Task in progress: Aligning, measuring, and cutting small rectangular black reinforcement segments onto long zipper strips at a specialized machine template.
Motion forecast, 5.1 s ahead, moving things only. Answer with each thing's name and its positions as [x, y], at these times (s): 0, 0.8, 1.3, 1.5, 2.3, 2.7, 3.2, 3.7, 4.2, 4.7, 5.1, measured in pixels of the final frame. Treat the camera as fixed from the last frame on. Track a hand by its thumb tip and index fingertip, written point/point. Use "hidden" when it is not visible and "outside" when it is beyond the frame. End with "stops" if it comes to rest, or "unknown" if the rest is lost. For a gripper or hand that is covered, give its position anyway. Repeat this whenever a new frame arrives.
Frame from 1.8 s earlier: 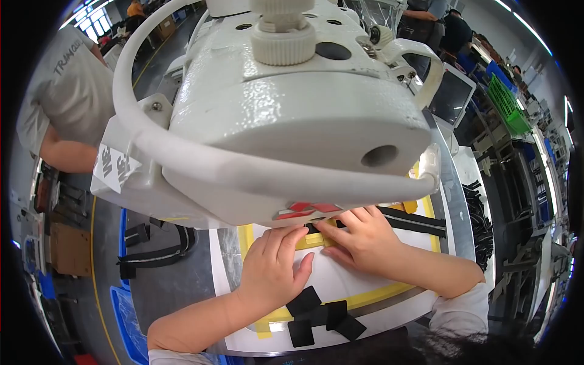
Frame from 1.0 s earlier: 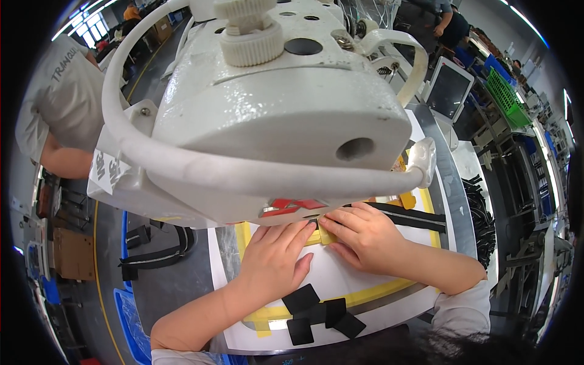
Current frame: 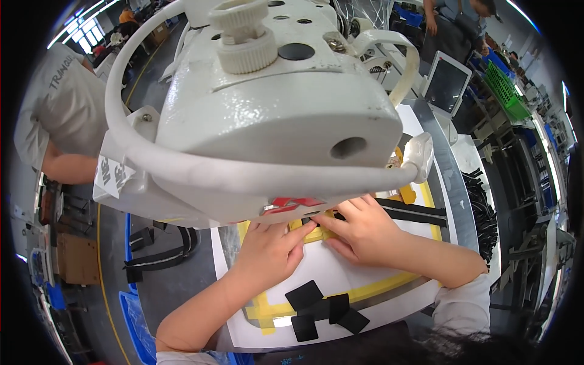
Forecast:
black zipper strip with end tab: [401, 211] [390, 207] [397, 210] [400, 211] [403, 210] [405, 209] [404, 210] [402, 209] [407, 199] [408, 200] [416, 221]
left hand: [296, 244]/[310, 227] [280, 252]/[282, 244] [293, 243]/[301, 227] [296, 243]/[307, 223] [301, 249]/[310, 224] [301, 248]/[309, 223] [302, 247]/[309, 223] [298, 245]/[300, 223] [293, 241]/[297, 219] [294, 240]/[301, 220] [301, 247]/[304, 234]
right hand: [331, 240]/[322, 216] [315, 241]/[317, 210] [326, 239]/[323, 213] [332, 235]/[326, 215] [333, 240]/[329, 215] [332, 239]/[328, 215] [330, 239]/[327, 215] [326, 239]/[321, 216] [324, 222]/[321, 200] [332, 210]/[329, 192] [339, 211]/[348, 207]

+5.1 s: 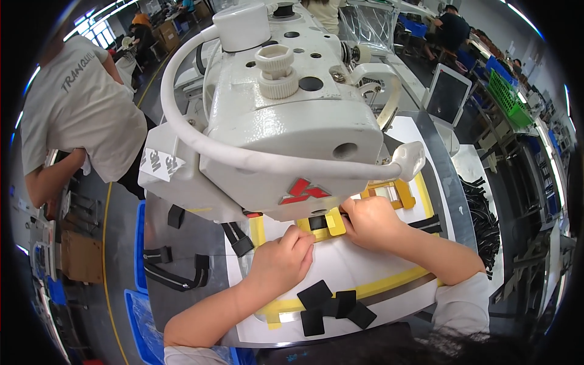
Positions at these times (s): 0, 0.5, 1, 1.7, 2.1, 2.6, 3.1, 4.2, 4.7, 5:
black zipper strip with end tab: [415, 225] [337, 293] [317, 281] [322, 282] [313, 284] [306, 285] [309, 281] [305, 280] [305, 281] [313, 287]
left hand: [307, 248]/[310, 236] [329, 277]/[336, 274] [289, 253]/[283, 225] [296, 257]/[290, 238] [290, 249]/[287, 230] [285, 250]/[267, 223] [286, 254]/[271, 224] [271, 250]/[269, 219] [265, 247]/[265, 222] [277, 251]/[275, 228]
right hand: [343, 216]/[351, 212] [341, 309]/[354, 307] [309, 256]/[307, 251] [304, 252]/[308, 252] [302, 253]/[300, 249] [298, 256]/[297, 251] [300, 234]/[304, 234] [303, 234]/[305, 235] [313, 233]/[312, 230] [297, 257]/[294, 247]

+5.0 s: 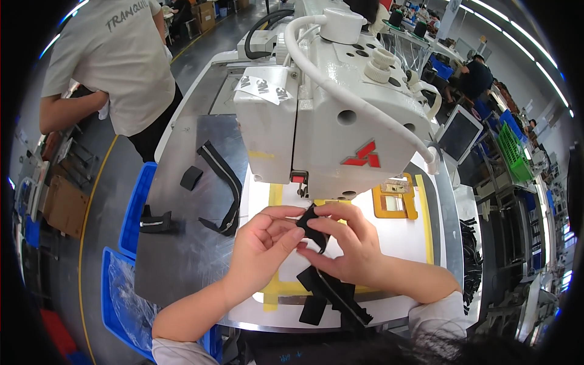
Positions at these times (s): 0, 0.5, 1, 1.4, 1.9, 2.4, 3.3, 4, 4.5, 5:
black zipper strip with end tab: [324, 269] [342, 263] [342, 256] [344, 254] [346, 253] [348, 252] [346, 250] [329, 242] [318, 242] [314, 241]
left hand: [298, 229]/[298, 208] [298, 231]/[298, 218] [290, 221]/[293, 213] [291, 219]/[296, 214] [293, 220]/[300, 213] [297, 226]/[300, 213] [300, 237]/[298, 217] [302, 242]/[304, 241] [300, 239]/[303, 218] [296, 230]/[304, 215]
right hand: [313, 239]/[317, 226] [320, 230]/[315, 219] [323, 221]/[317, 214] [324, 218]/[318, 212] [328, 217]/[318, 211] [329, 215]/[322, 208] [330, 220]/[325, 207] [334, 246]/[332, 239] [327, 261]/[316, 249] [316, 261]/[310, 252]

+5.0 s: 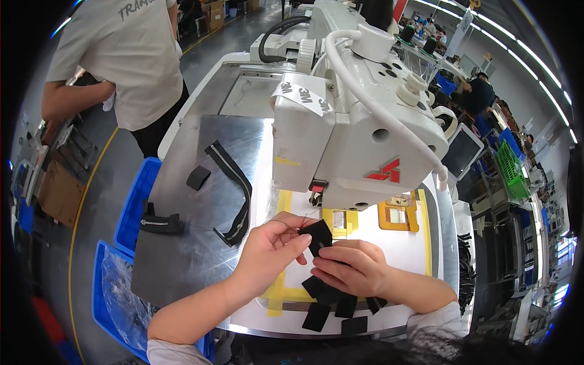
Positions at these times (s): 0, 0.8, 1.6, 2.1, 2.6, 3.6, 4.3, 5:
black zipper strip with end tab: [324, 248] [349, 264] [349, 261] [346, 259] [334, 245] [347, 237] [206, 239] [239, 148]
left hand: [306, 237]/[314, 222] [313, 240]/[310, 220] [304, 239]/[303, 214] [302, 233]/[303, 212] [302, 246]/[299, 240] [312, 240]/[309, 228] [243, 182]/[249, 166] [204, 198]/[204, 188]
right hand: [324, 268]/[320, 259] [333, 235]/[329, 237] [328, 239]/[321, 237] [330, 236]/[325, 238] [326, 257]/[326, 252] [335, 243]/[340, 227] [224, 288]/[206, 260] [336, 286]/[327, 273]

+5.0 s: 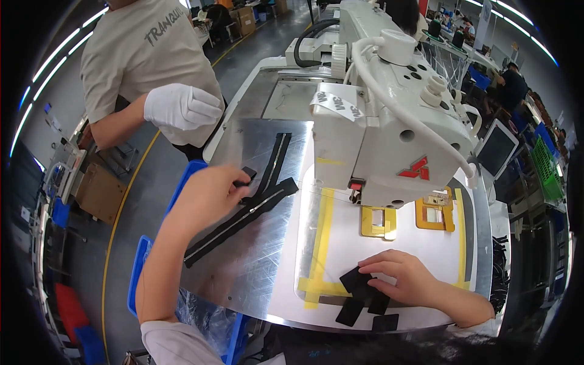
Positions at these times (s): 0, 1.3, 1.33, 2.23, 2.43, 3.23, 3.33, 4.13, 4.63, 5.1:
black rectangular patch: [356, 279] [394, 253] [396, 252] [395, 252] [395, 256] [393, 254] [393, 253] [392, 246] [391, 250] [392, 257]
left hand: [249, 197]/[249, 188] [392, 259]/[388, 249] [393, 257]/[388, 248] [392, 264]/[393, 256] [392, 268]/[392, 260] [388, 262]/[391, 254] [385, 260]/[389, 252] [374, 259]/[379, 251] [373, 261]/[377, 255] [378, 264]/[383, 257]
right hand: [371, 284]/[364, 271] [398, 264]/[403, 253] [400, 263]/[405, 253] [394, 265]/[401, 259] [395, 263]/[405, 256] [396, 262]/[402, 257] [393, 263]/[399, 257] [386, 260]/[388, 251] [387, 263]/[391, 258] [394, 267]/[395, 261]

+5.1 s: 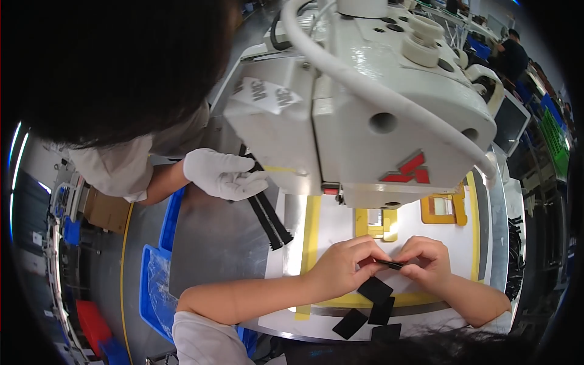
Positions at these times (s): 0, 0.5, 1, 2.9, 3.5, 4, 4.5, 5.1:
black rectangular patch: [391, 264] [395, 263] [390, 264] [401, 252] [392, 251] [366, 230] [374, 228] [368, 219]
left hand: [378, 266]/[383, 258] [386, 270]/[392, 260] [392, 271]/[396, 247] [386, 264]/[389, 255] [388, 267]/[393, 256] [360, 245]/[365, 231] [369, 247]/[370, 229] [360, 228]/[368, 215]
right hand: [396, 269]/[397, 262] [399, 264]/[399, 255] [394, 264]/[400, 257] [404, 251]/[403, 250] [401, 247]/[399, 235] [391, 248]/[402, 243] [398, 242]/[406, 239] [402, 234]/[400, 231]

